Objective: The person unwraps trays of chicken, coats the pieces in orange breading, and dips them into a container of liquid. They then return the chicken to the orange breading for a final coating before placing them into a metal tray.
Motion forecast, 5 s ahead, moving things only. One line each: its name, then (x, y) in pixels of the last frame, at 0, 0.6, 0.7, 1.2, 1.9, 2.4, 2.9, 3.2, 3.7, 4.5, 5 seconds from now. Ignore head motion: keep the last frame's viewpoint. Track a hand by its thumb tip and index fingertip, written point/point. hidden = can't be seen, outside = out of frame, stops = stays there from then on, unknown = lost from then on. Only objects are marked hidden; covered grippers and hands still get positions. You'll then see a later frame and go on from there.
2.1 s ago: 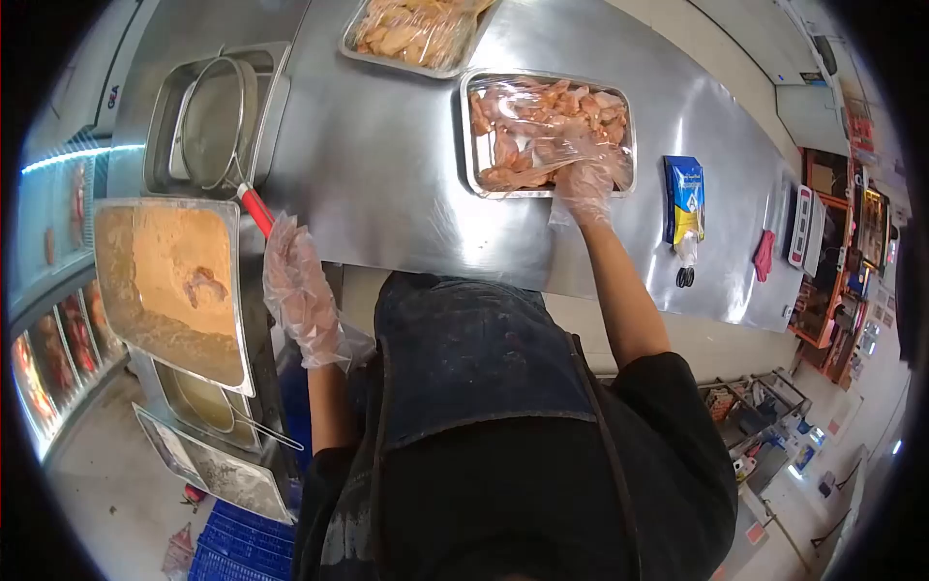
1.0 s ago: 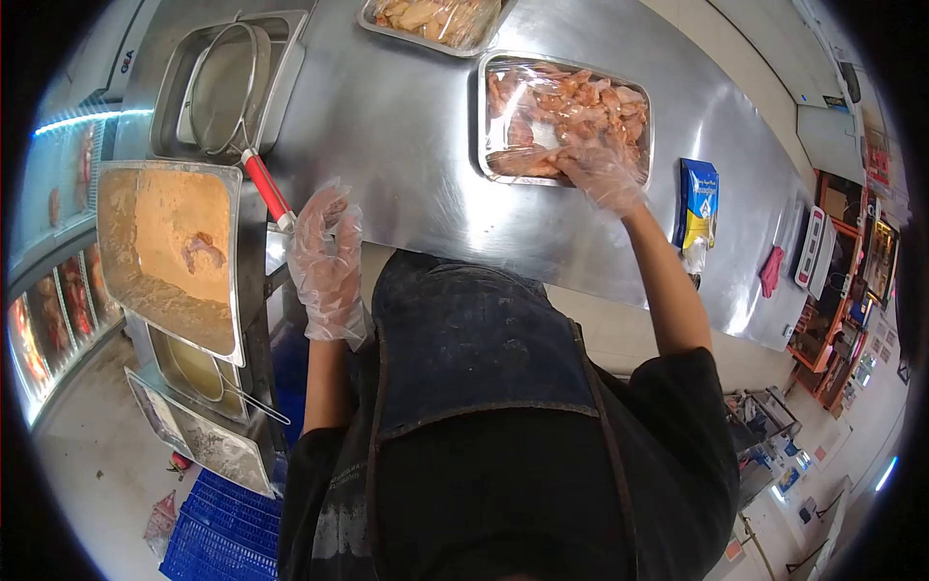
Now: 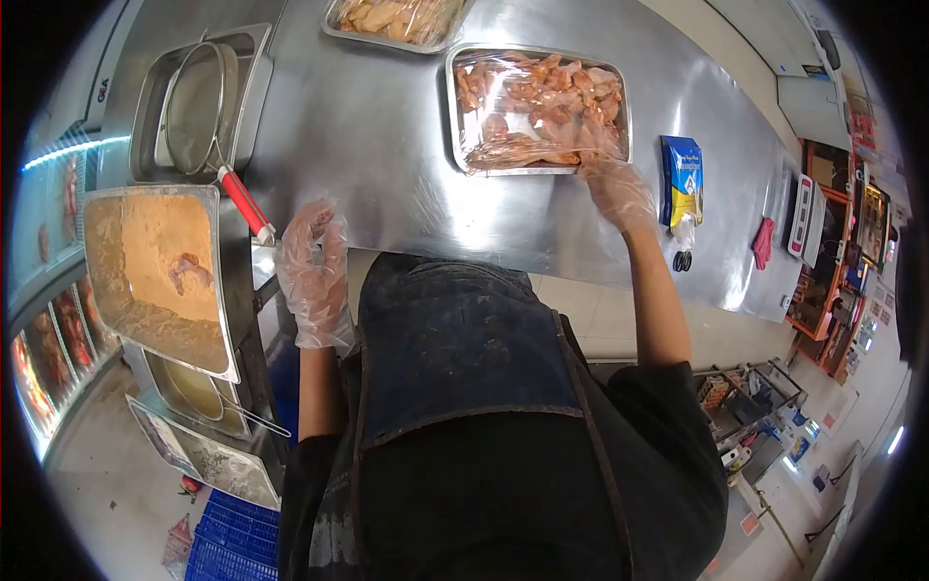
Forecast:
plastic-wrapped metal tray of pink chicken: (539, 110) (514, 117) (517, 115) (244, 329) (536, 111) (541, 115) (544, 114) (587, 133) (591, 141) (594, 122) (561, 110)
pink raw chicken piece: hidden hidden hidden (247, 185) (203, 263) stops
pink raw chicken wing: hidden hidden hidden hidden hidden hidden hidden hidden hidden (553, 179) (502, 175)
left hand: (338, 225)/(327, 205) (298, 251)/(290, 236) (287, 258)/(281, 243) (263, 290)/(258, 276) (296, 253)/(297, 243) (377, 220)/(373, 207) (384, 217)/(376, 203) (416, 214)/(408, 201) (544, 181)/(540, 161) (568, 179)/(562, 165) (515, 156)/(496, 160)
right hand: (585, 167)/(588, 147) (509, 141)/(510, 101) (508, 131)/(502, 95) (156, 254)/(166, 234) (605, 149)/(610, 135) (585, 159)/(596, 139) (555, 160)/(567, 147) (562, 149)/(578, 142) (566, 141)/(564, 136) (584, 205)/(568, 202) (589, 179)/(582, 163)

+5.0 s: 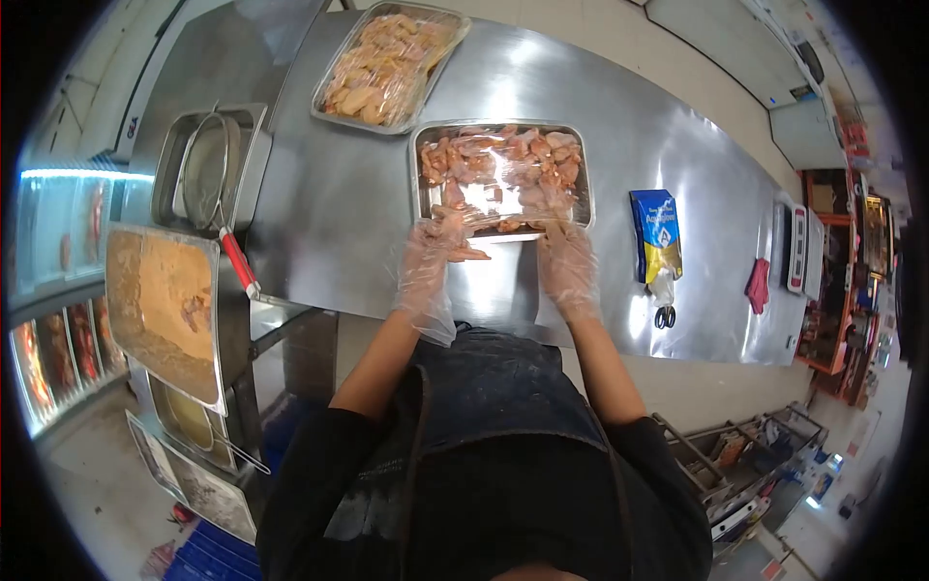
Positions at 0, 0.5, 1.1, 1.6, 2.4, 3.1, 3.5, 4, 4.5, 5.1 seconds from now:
plastic-wrapped metal tray of pink chicken: (501, 179) (488, 176) (487, 180) (374, 236) (374, 236) (487, 177) stops
pink raw chicken wing: (456, 244) (416, 260) (330, 285) (228, 352) (197, 329) (204, 315) stops
pink raw chicken piece: hidden hidden hidden (345, 272) (171, 352) hidden hidden hidden hidden hidden
pink raw chicken piece: hidden hidden hidden hidden hidden hidden hidden (517, 207) (357, 242) (206, 297)
left hand: (459, 226)/(445, 230) (373, 266)/(384, 270) (270, 310)/(273, 320) (172, 373)/(174, 368) (149, 374)/(155, 356) (158, 350)/(164, 327) (183, 329)/(186, 311) (187, 338)/(186, 324) (173, 378)/(177, 373) (175, 369)/(179, 366)
right hand: (535, 242)/(530, 228) (511, 209)/(526, 193) (519, 211)/(530, 196) (357, 302)/(374, 294) (163, 350)/(173, 333) (498, 226)/(507, 207) (493, 206)/(504, 210) (470, 194)/(478, 193) (289, 274)/(305, 258) (176, 325)/(172, 303)

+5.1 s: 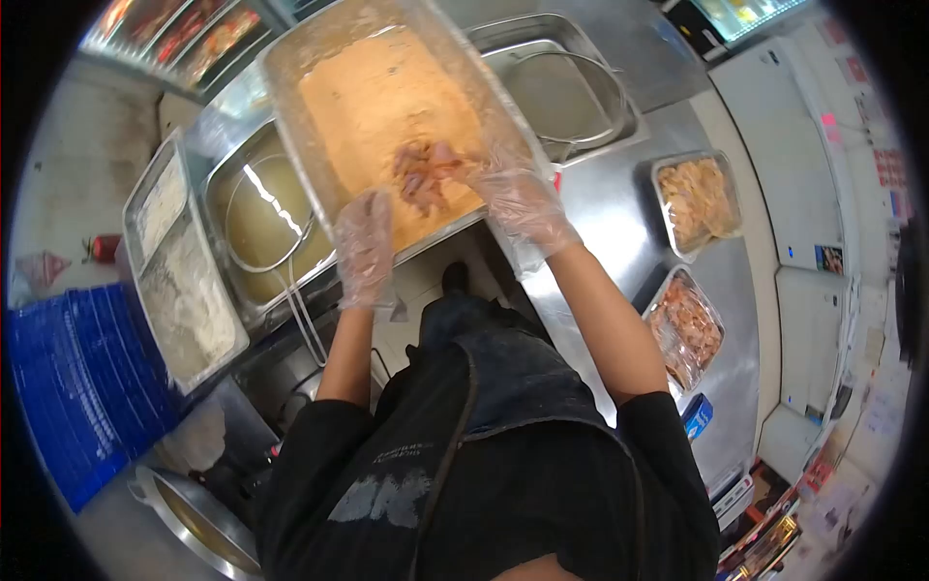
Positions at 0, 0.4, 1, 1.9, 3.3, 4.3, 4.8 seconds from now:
plastic-wrapped metal tray of pink chicken: (682, 327) (682, 327) (684, 332) (688, 331) (688, 331) (686, 328) (690, 363)
pink raw chicken piece: hidden hidden hidden (661, 371) (648, 343) stops
left hand: (388, 197)/(378, 194) (397, 208)/(378, 191) (422, 199)/(400, 202) (428, 201)/(406, 206) (414, 201)/(402, 206) (421, 198)/(407, 207) (411, 194)/(399, 202)
right hand: (466, 178)/(473, 153) (673, 328)/(680, 313) (682, 361)/(698, 355) (676, 370)/(673, 370) (662, 345)/(665, 349) (667, 348)/(666, 338) (684, 336)/(670, 325)

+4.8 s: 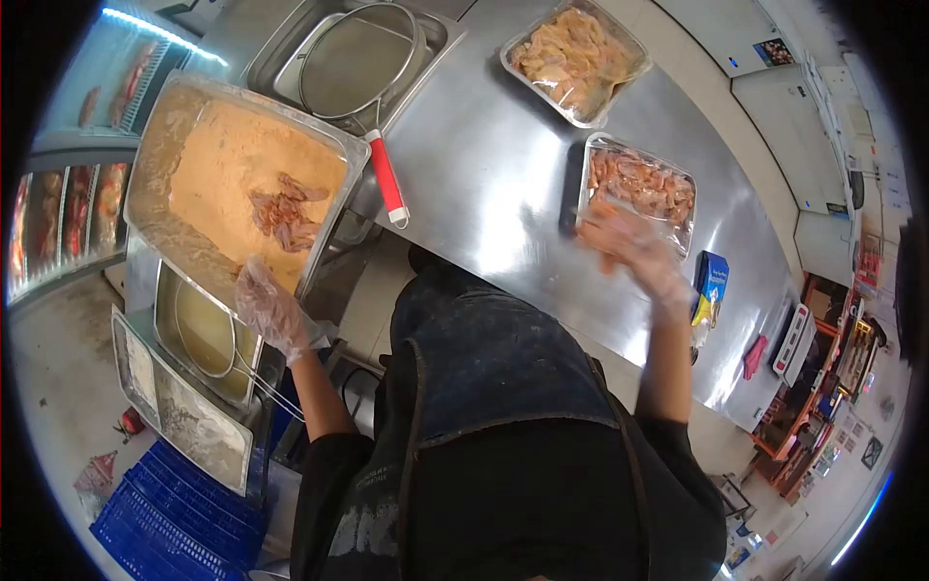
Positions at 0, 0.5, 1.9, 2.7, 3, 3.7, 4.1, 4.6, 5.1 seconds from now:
plastic-wrapped metal tray of yellow chicken: (575, 61) (575, 61) (534, 177) (531, 173) (535, 173) (530, 176) (531, 164) stops
pink raw chicken piece: (602, 237) (250, 263) stops
yellow marinated chicken wing: hidden hidden hidden hidden hidden (542, 239) (346, 312) (230, 416) (233, 432)
left hand: (256, 261)/(261, 268) (229, 304)/(214, 293) (492, 212)/(473, 202) (493, 200)/(496, 184) (496, 196)/(493, 186) (475, 218)/(474, 188) (373, 372)/(368, 363) (273, 475)/(272, 464) (257, 467)/(252, 456)
right hand: (603, 228)/(591, 218) (401, 223)/(398, 167) (541, 261)/(543, 240) (535, 229)/(540, 228) (549, 215)/(550, 209) (533, 245)/(518, 230) (312, 396)/(312, 361) (213, 463)/(222, 451) (209, 442)/(198, 436)

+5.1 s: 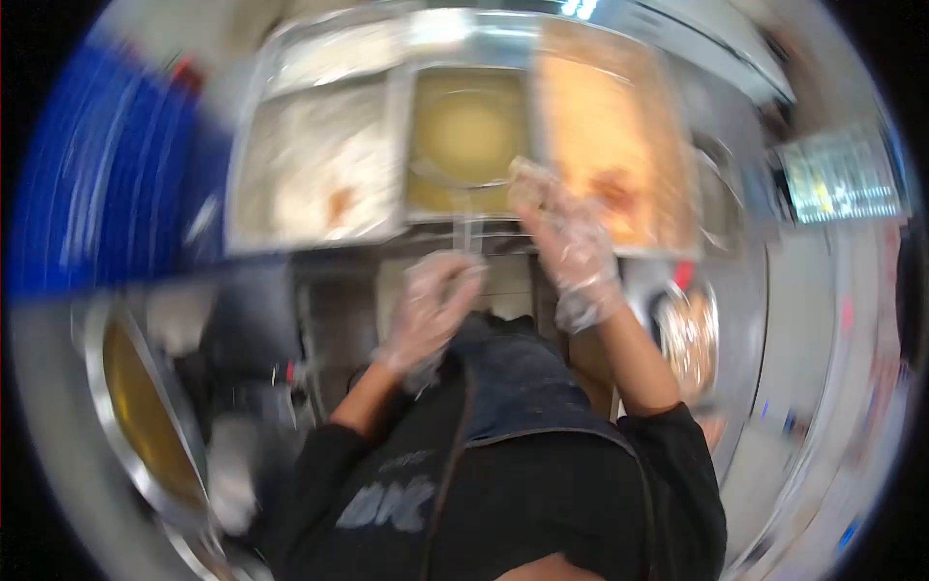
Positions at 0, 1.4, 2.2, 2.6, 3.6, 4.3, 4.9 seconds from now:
plastic-wrapped metal tray of yellow chicken: (687, 341) (694, 355) (697, 357) (701, 359) (706, 352) (687, 345) (687, 345)
yellow marinated chicken piece: hidden hidden hidden (698, 323) (683, 322) (669, 334) (351, 185)
left hand: (476, 281)/(474, 266) (677, 342)/(699, 318) (678, 340)/(701, 315) (676, 336)/(703, 312) (677, 336)/(688, 309) (405, 218)/(392, 187) (292, 241)/(283, 232)
right hand: (525, 208)/(515, 185) (684, 376)/(687, 371) (684, 341)/(696, 326) (690, 327)/(703, 315) (681, 329)/(689, 320) (669, 327)/(681, 317) (393, 166)/(397, 136)

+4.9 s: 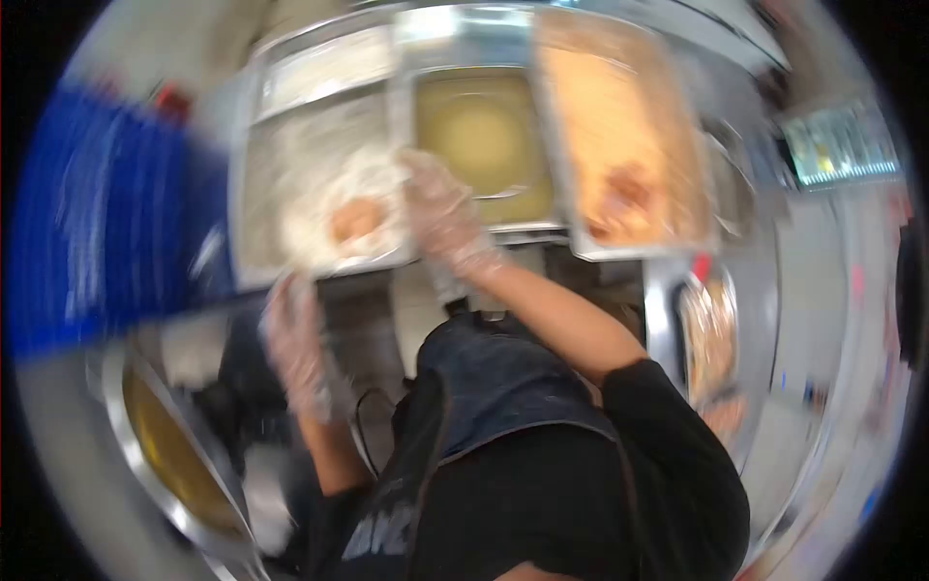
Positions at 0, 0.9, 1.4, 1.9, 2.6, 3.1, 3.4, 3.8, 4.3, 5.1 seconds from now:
plastic-wrapped metal tray of yellow chicken: (708, 338) (715, 343) (720, 345) (710, 340) (715, 342) (711, 342) (712, 343) (725, 351) (726, 352) (744, 364)
yellow marinated chicken piece: hidden hidden hidden hidden (693, 358) (686, 351) (690, 343) (704, 366) (714, 369) (708, 344)
left hand: (304, 288)/(292, 277) (701, 348)/(705, 339) (705, 341)/(716, 333) (692, 344)/(693, 337) (694, 343)/(689, 338) (693, 342)/(687, 336) (692, 341)/(688, 335) (704, 347)/(701, 339) (714, 375)/(720, 365) (702, 344)/(697, 342)
right hand: (400, 194)/(401, 160) (707, 341)/(705, 340) (710, 361)/(716, 355) (696, 366)/(693, 364) (694, 368)/(696, 362) (686, 364)/(685, 360) (688, 345)/(684, 342) (705, 377)/(709, 373) (717, 381)/(707, 389) (711, 381)/(717, 371)

